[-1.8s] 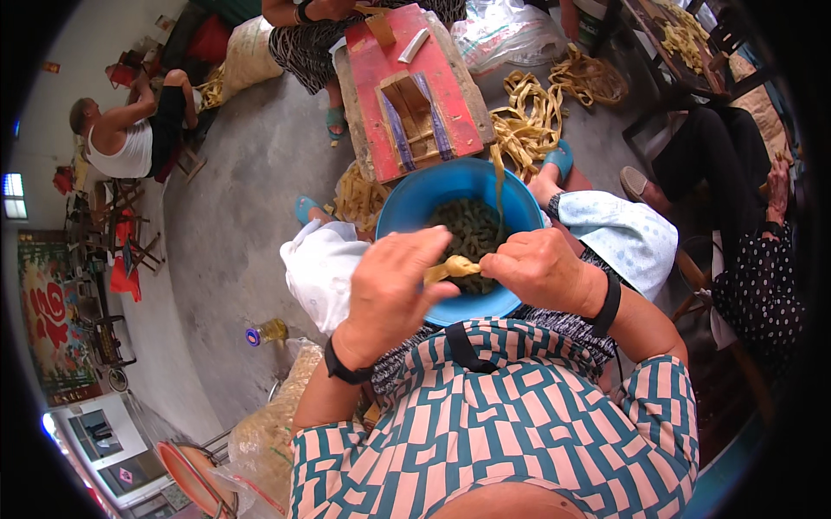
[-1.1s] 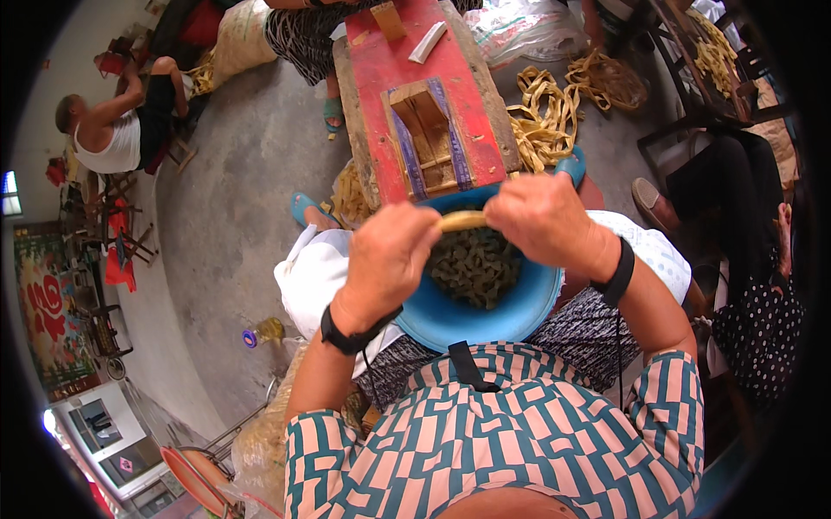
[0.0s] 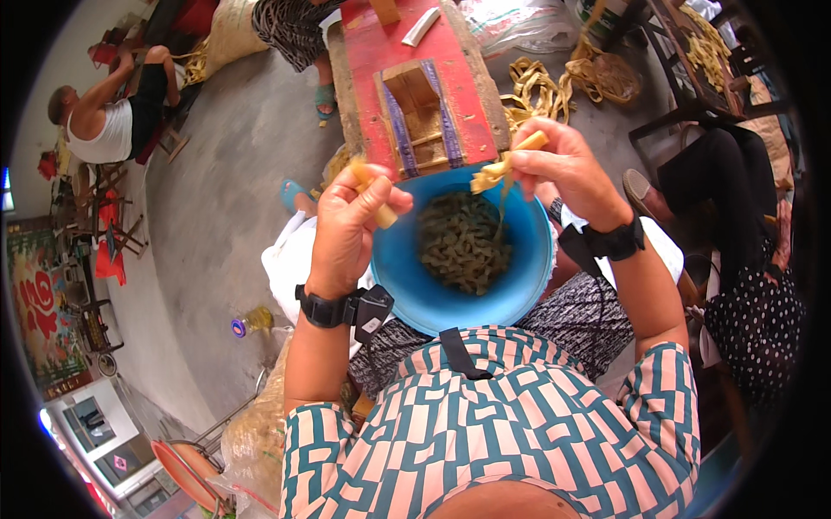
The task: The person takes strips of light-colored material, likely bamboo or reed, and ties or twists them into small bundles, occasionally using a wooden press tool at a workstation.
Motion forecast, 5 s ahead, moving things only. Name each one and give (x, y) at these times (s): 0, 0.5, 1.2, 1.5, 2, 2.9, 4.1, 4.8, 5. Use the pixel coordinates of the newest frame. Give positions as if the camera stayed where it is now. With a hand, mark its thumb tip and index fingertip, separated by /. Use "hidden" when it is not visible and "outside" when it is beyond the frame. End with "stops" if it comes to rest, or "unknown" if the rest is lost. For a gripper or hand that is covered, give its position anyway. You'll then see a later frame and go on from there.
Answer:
short yellow strip: (500, 169) (443, 161) (470, 107) (510, 166) (473, 271) hidden hidden hidden hidden
long yellow strip: hidden hidden hidden hidden hidden (537, 134) (536, 120) (731, 122) (642, 146)
small yellow knotted piece: (374, 195) (416, 193) (360, 144) (375, 216) hidden hidden hidden hidden hidden
left hand: (366, 169)/(390, 168) (431, 171)/(426, 159) (373, 137)/(369, 132) (350, 184)/(388, 173) (457, 267)/(464, 255) (380, 256)/(371, 234) (421, 277)/(407, 255) (462, 228)/(464, 206) (502, 237)/(508, 207)
right hand: (514, 155)/(516, 155) (455, 152)/(449, 158) (467, 103)/(475, 106) (529, 155)/(530, 157) (482, 269)/(482, 261) (572, 154)/(569, 149) (555, 132)/(554, 130) unknown

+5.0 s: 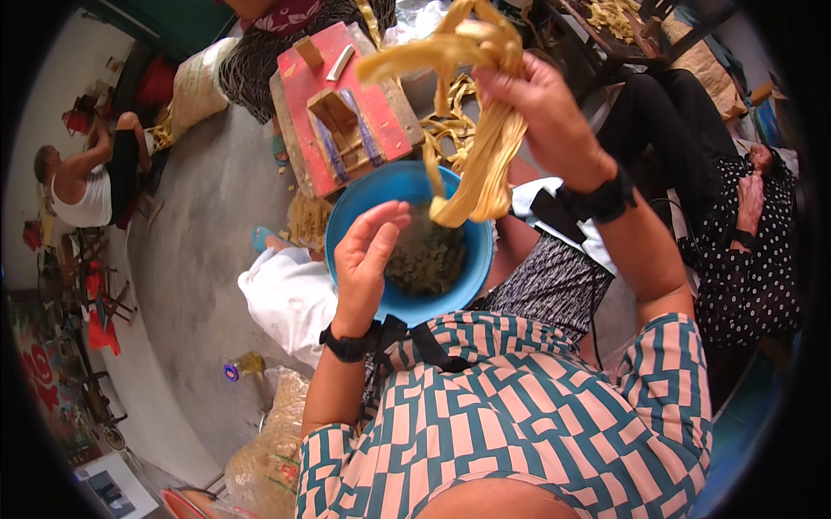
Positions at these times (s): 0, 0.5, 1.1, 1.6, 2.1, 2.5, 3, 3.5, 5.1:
long yellow strip: (487, 110) (440, 210) (424, 226) (443, 230) (471, 194) (474, 182) (442, 173) (416, 280) (411, 224)
left hand: (392, 225)/(398, 202) (381, 235)/(382, 216) (324, 283)/(328, 274) (368, 301)/(370, 294) (395, 277)/(390, 259) (409, 278)/(416, 277) (300, 306)/(299, 306) (401, 295)/(403, 289) (403, 252)/(402, 244)
right hand: (487, 71)/(472, 69) (435, 217)/(429, 199) (461, 205)/(459, 187) (473, 185)/(467, 178) (500, 158)/(479, 156) (542, 102)/(523, 96) (584, 82)/(580, 74) (438, 275)/(423, 249) (424, 232)/(418, 237)

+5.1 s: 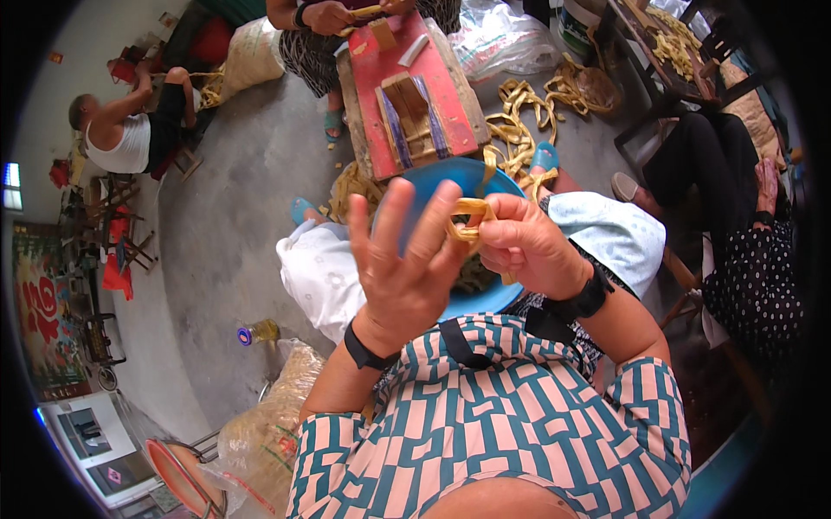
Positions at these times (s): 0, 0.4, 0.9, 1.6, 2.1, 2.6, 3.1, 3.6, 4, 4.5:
long yellow strip: (470, 218) (469, 234) (463, 245) (450, 238) (480, 311) (437, 151) (477, 127) (452, 253) (392, 249) (448, 258)
left hand: (457, 244)/(457, 236) (442, 257)/(449, 241) (452, 252)/(452, 251) (375, 233)/(387, 222) (448, 311)/(450, 304) (399, 165)/(398, 159) (382, 171)/(382, 159) (437, 256)/(437, 261) (302, 296)/(355, 317) (451, 292)/(449, 284)
right hand: (482, 228)/(475, 231) (475, 239)/(467, 223) (466, 244)/(447, 207) (489, 247)/(492, 245) (506, 308)/(510, 305) (466, 147)/(479, 149) (489, 136)/(495, 139) (461, 257)/(478, 241) (465, 233)/(453, 217) (461, 275)/(458, 293)

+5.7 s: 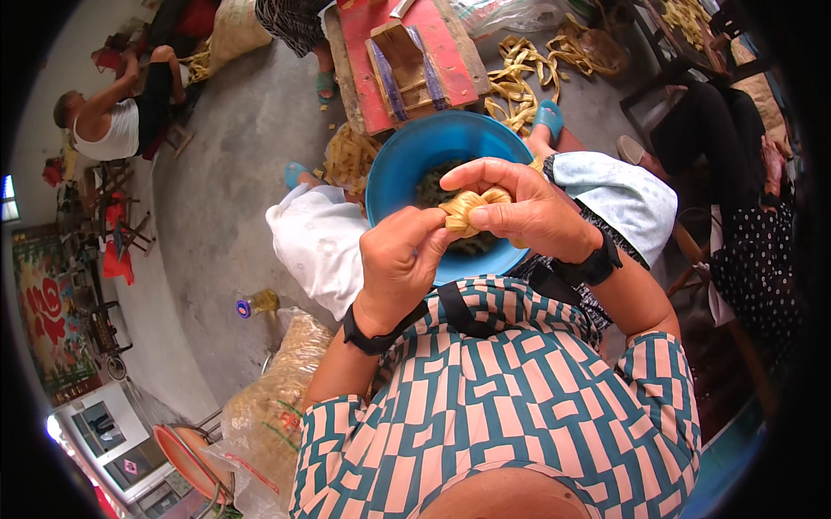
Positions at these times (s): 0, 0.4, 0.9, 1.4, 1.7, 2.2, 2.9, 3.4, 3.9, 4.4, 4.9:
long yellow strip: (467, 210) (449, 204) (469, 232) (450, 147) (415, 71) (439, 172) (445, 205) (463, 198) (465, 199) (467, 197) (447, 209)
left hand: (455, 230)/(447, 216) (400, 202)/(407, 204) (454, 244)/(461, 218) (414, 162)/(419, 149) (381, 83)/(382, 80) (409, 164)/(423, 162) (454, 261)/(452, 244) (470, 239)/(465, 230) (430, 207)/(441, 196) (465, 223)/(455, 205) (393, 204)/(402, 214)
right hand: (470, 212)/(446, 183) (499, 203)/(484, 170) (491, 230)/(496, 228) (496, 142)/(499, 140) (453, 67)/(455, 64) (474, 154)/(453, 134) (465, 236)/(458, 246) (469, 207)/(467, 224) (474, 207)/(466, 204) (472, 200)/(445, 161) (485, 209)/(467, 175)

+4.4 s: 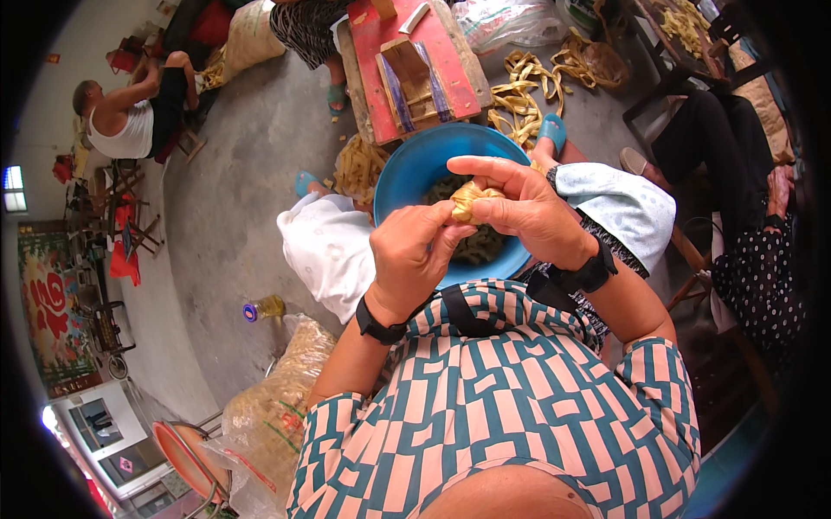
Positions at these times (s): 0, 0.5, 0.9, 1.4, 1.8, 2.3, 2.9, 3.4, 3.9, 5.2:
long yellow strip: (470, 201) (451, 213) (458, 225) (456, 180) (425, 96) (438, 186) (396, 187) (459, 212) (452, 213) (443, 224)
left hand: (468, 226)/(459, 208) (401, 207)/(409, 217) (447, 238)/(447, 206) (423, 197)/(425, 185) (395, 109)/(396, 104) (425, 172)/(437, 181) (397, 261)/(407, 235) (465, 241)/(456, 234) (426, 217)/(437, 212) (399, 226)/(402, 228)
right hand: (474, 203)/(450, 167) (487, 213)/(470, 181) (483, 227)/(488, 224) (491, 178)/(499, 175) (458, 92)/(465, 92) (469, 182)/(463, 169) (456, 222)/(453, 220) (461, 219)/(462, 237) (467, 210)/(468, 209) (482, 226)/(489, 223)

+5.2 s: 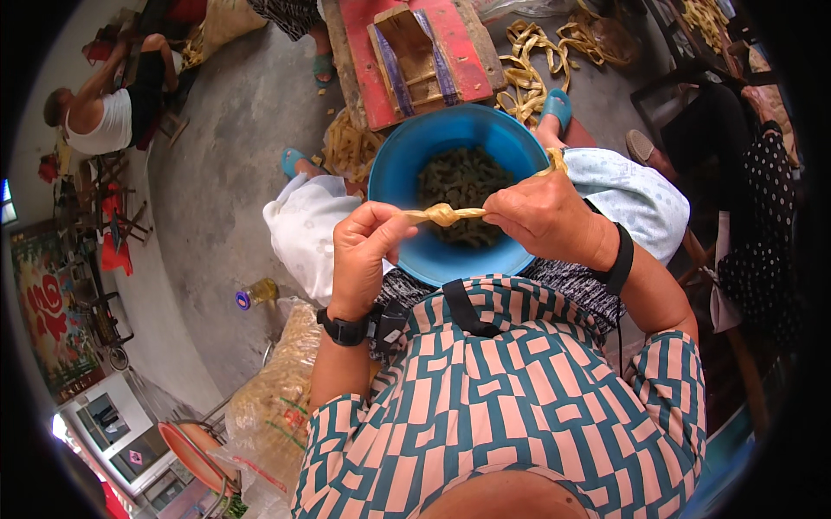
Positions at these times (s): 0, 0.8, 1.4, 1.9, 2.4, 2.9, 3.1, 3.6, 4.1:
long yellow strip: (447, 214) (464, 196) (489, 63) (457, 187) (441, 185) (479, 195) (485, 215) (484, 197) (473, 198)
left hand: (396, 215)/(399, 217) (433, 205)/(431, 197) (386, 109)/(387, 106) (440, 188)/(449, 215) (448, 276)/(447, 249) (478, 237)/(488, 225) (457, 210)/(468, 200) (449, 206)/(458, 189) (471, 219)/(468, 210)
right hand: (492, 217)/(499, 214) (506, 195)/(505, 190) (501, 74)/(506, 72) (482, 179)/(484, 167) (479, 226)/(463, 220) (497, 199)/(492, 209) (498, 202)/(497, 206) (489, 200)/(486, 189) (487, 198)/(457, 175)

